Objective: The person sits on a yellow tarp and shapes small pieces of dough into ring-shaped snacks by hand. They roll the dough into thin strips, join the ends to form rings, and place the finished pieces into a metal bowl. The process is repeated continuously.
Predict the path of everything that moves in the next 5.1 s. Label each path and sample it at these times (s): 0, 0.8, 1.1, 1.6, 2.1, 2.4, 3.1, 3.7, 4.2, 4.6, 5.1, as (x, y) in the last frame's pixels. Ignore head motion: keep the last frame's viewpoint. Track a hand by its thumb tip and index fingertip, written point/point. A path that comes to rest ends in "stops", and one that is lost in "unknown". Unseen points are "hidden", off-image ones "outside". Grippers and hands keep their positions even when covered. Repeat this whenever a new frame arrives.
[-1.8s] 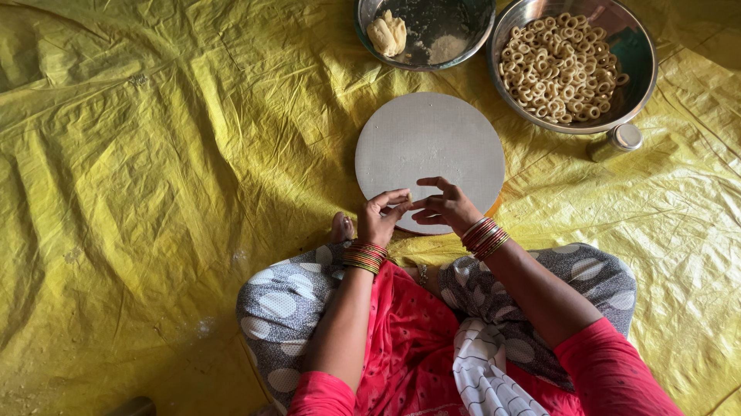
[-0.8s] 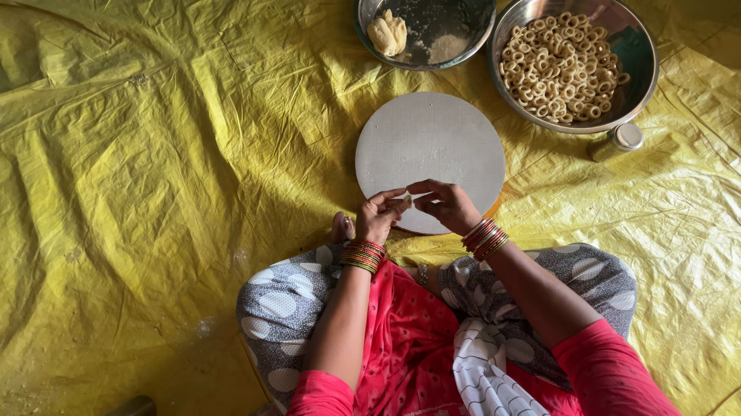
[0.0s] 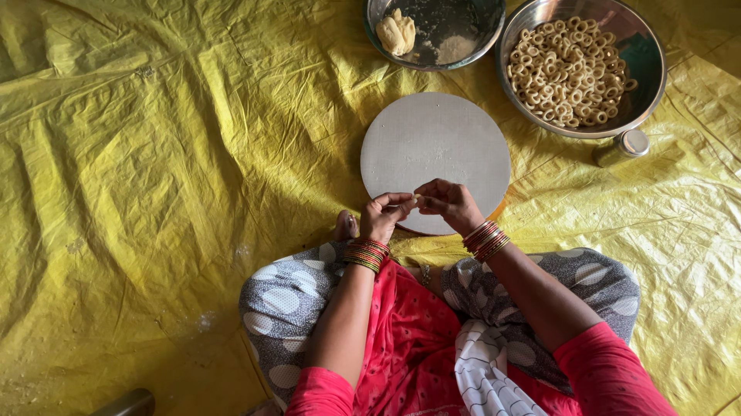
left hand: (413, 202)/(411, 200) (410, 202)/(407, 190) (411, 203)/(408, 187) (412, 206)/(408, 191) (412, 204)/(408, 188) (408, 205)/(404, 187) (412, 207)/(403, 186) (412, 208)/(398, 185) stops

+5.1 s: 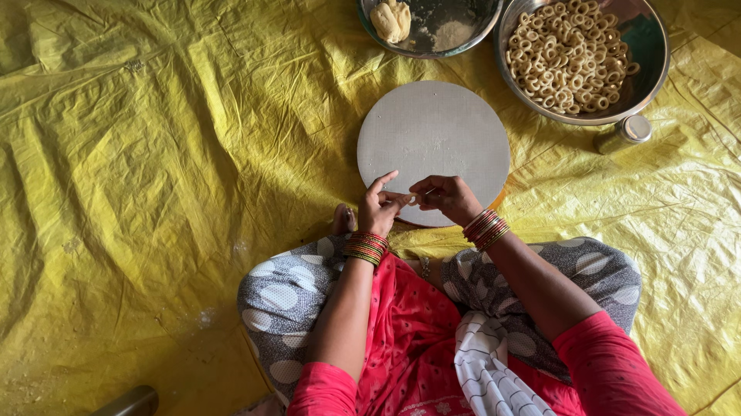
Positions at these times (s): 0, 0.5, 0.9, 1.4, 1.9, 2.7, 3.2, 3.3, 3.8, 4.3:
left hand: (410, 197)/(395, 172) (406, 193)/(391, 167) (409, 196)/(396, 173) (409, 193)/(398, 172) (409, 194)/(397, 170) (412, 200)/(394, 169) (407, 195)/(400, 174) (408, 196)/(400, 174) (413, 201)/(400, 176) (413, 201)/(411, 173)

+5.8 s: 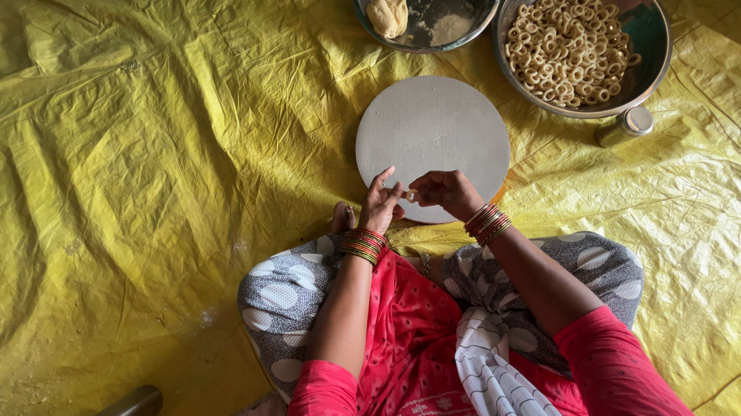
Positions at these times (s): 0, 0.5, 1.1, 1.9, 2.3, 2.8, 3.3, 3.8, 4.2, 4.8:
small piece of dough: (411, 195) (415, 192) (442, 178) stops
left hand: (402, 185)/(390, 168) (404, 191)/(394, 172) (390, 196)/(386, 177) (388, 199)/(383, 183) (384, 204)/(374, 163) (383, 200)/(380, 168) (380, 183)/(377, 174) (378, 182)/(369, 158) (395, 173)/(357, 149) (384, 172)/(365, 154)
right hand: (420, 194)/(413, 185) (423, 191)/(416, 182) (427, 179)/(444, 167) (428, 138)/(448, 106) (409, 179)/(414, 141) (401, 165)/(424, 126) (416, 155)/(438, 119) (402, 172)/(423, 133) (495, 112)/(516, 100) (439, 261)/(412, 230)

